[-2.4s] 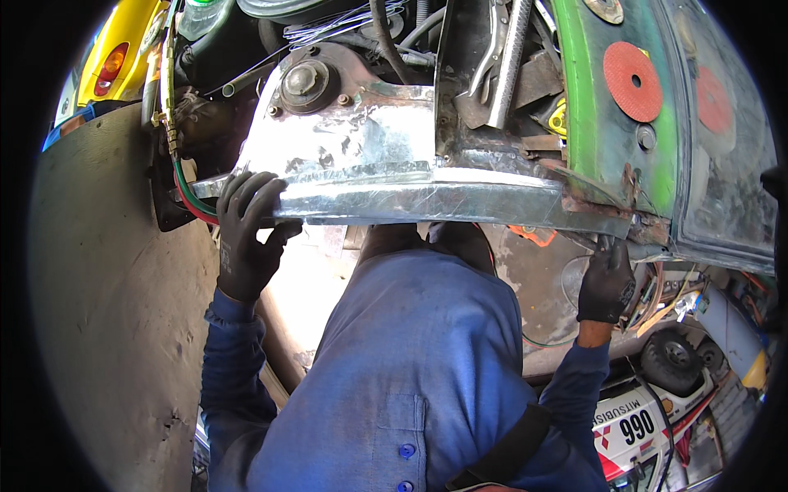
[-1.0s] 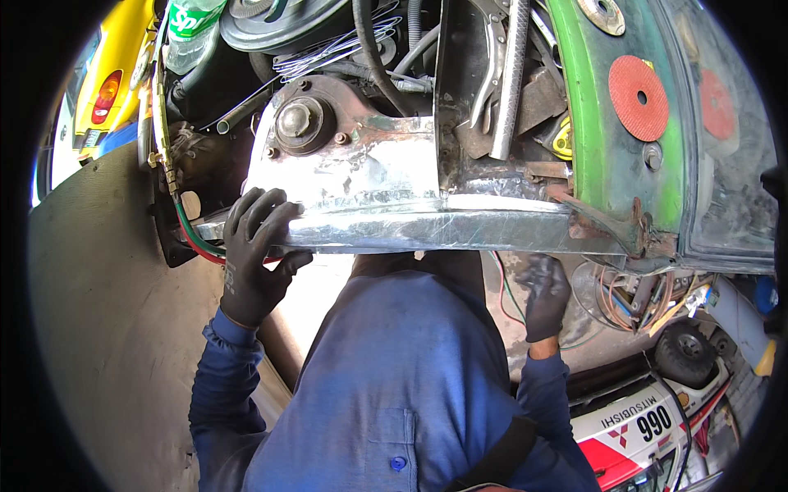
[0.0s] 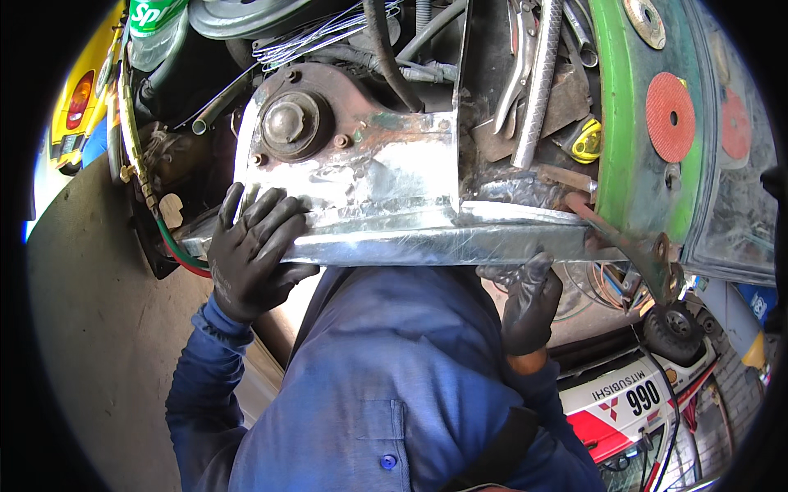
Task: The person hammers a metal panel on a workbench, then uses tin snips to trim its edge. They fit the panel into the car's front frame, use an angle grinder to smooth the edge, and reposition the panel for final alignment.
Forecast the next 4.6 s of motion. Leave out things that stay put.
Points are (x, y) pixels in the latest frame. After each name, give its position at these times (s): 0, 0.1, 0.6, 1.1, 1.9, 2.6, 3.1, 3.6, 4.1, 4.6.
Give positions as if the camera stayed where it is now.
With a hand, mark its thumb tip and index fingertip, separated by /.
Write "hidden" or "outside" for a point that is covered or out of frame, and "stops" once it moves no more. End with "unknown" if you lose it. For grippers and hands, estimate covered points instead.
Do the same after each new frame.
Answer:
long galvanized sheet-metal panel: (437, 244) (435, 243) (430, 225) (411, 222) (479, 182) (430, 181) (392, 236) (421, 227) (423, 243) (424, 237)
left hand: (326, 268)/(301, 217) (324, 267)/(302, 217) (311, 251)/(305, 212) (318, 249)/(304, 198) (303, 221)/(296, 187) (300, 215)/(293, 179) (364, 263)/(347, 206) (398, 256)/(382, 200) (396, 259)/(373, 207) (397, 251)/(376, 206)
right hand: (547, 254)/(503, 264) (544, 253)/(504, 263) (539, 300)/(538, 285) (511, 196)/(516, 165) (597, 311)/(606, 301) (489, 227)/(512, 214) (514, 199)/(537, 171) (460, 255)/(495, 238) (472, 252)/(502, 233) (466, 272)/(482, 264)

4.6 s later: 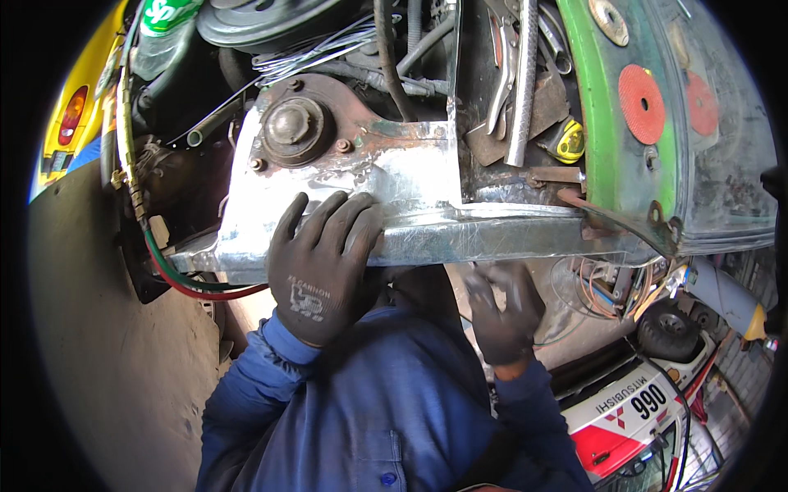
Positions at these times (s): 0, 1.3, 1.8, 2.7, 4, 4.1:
long galvanized sheet-metal panel: (425, 242) (424, 248) (430, 212) (440, 216) (426, 251) (428, 250)
steel hammer with rebar handle: (527, 71) (532, 63) (583, 141) (495, 310) (505, 303) (501, 305)
left hand: (397, 260)/(376, 212) (400, 267)/(371, 211) (398, 256)/(372, 209) (383, 252)/(363, 205) (369, 266)/(348, 213) (365, 266)/(349, 212)
right hand: (467, 280)/(483, 269) (525, 88)/(554, 39) (549, 268)/(599, 191) (515, 312)/(542, 286) (513, 323)/(537, 289) (512, 324)/(536, 289)

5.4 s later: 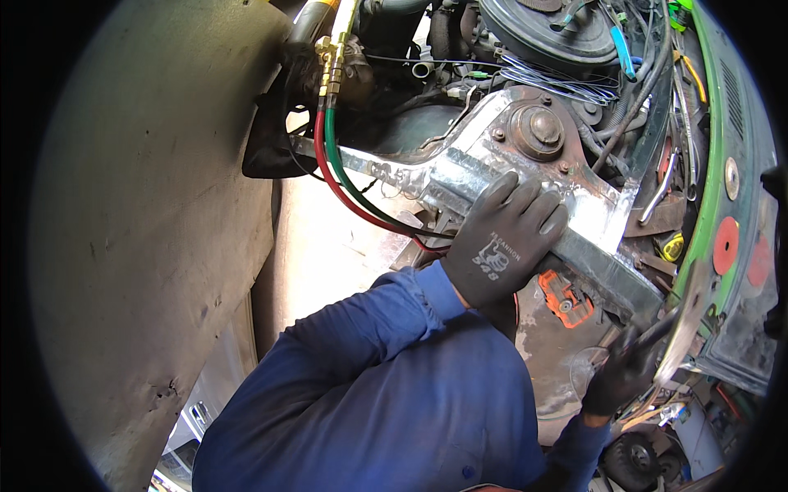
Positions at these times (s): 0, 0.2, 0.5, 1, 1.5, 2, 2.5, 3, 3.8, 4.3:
long galvanized sheet-metal panel: (569, 246) (566, 241) (549, 230) (553, 235) (558, 259) (520, 246) stops
steel hammer with rebar handle: (665, 326) (677, 265) (660, 223) (681, 235) (690, 224) (693, 262) (693, 265) (711, 274) (703, 276) (695, 273)
left hand: (548, 245)/(560, 209) (544, 249)/(560, 205) (482, 231)/(508, 170) (492, 220)/(512, 173) (498, 223)/(517, 190) (490, 377)/(495, 362) (481, 341)/(483, 328) (530, 328)/(536, 313) (540, 340)/(549, 327) (546, 344)/(557, 330)
right hand: (622, 335)/(649, 322) (636, 291)/(660, 270) (636, 271)/(638, 255) (646, 267)/(650, 254) (665, 249)/(666, 236) (679, 252)/(674, 243) (675, 263)/(683, 265) (685, 274)/(710, 258) (679, 276)/(704, 260) (673, 275)/(688, 268)

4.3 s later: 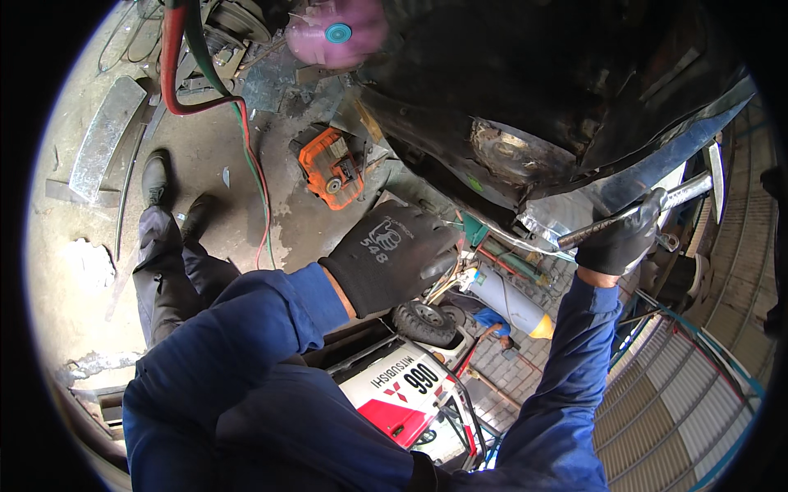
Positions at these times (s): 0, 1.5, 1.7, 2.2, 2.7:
long galvanized sheet-metal panel: (702, 133) (571, 72) (593, 110) (593, 134) (573, 134)
steel hammer with rebar handle: (665, 202) (644, 174) (647, 169) (643, 147) (648, 251)
left hand: (445, 263)/(452, 238) (542, 194)/(520, 190) (540, 182)/(513, 184) (518, 153)/(487, 174) (513, 143)/(494, 154)
right hand: (649, 196)/(634, 185) (619, 178)/(611, 164) (621, 178)/(613, 163) (621, 173)/(615, 158) (615, 291)/(622, 267)

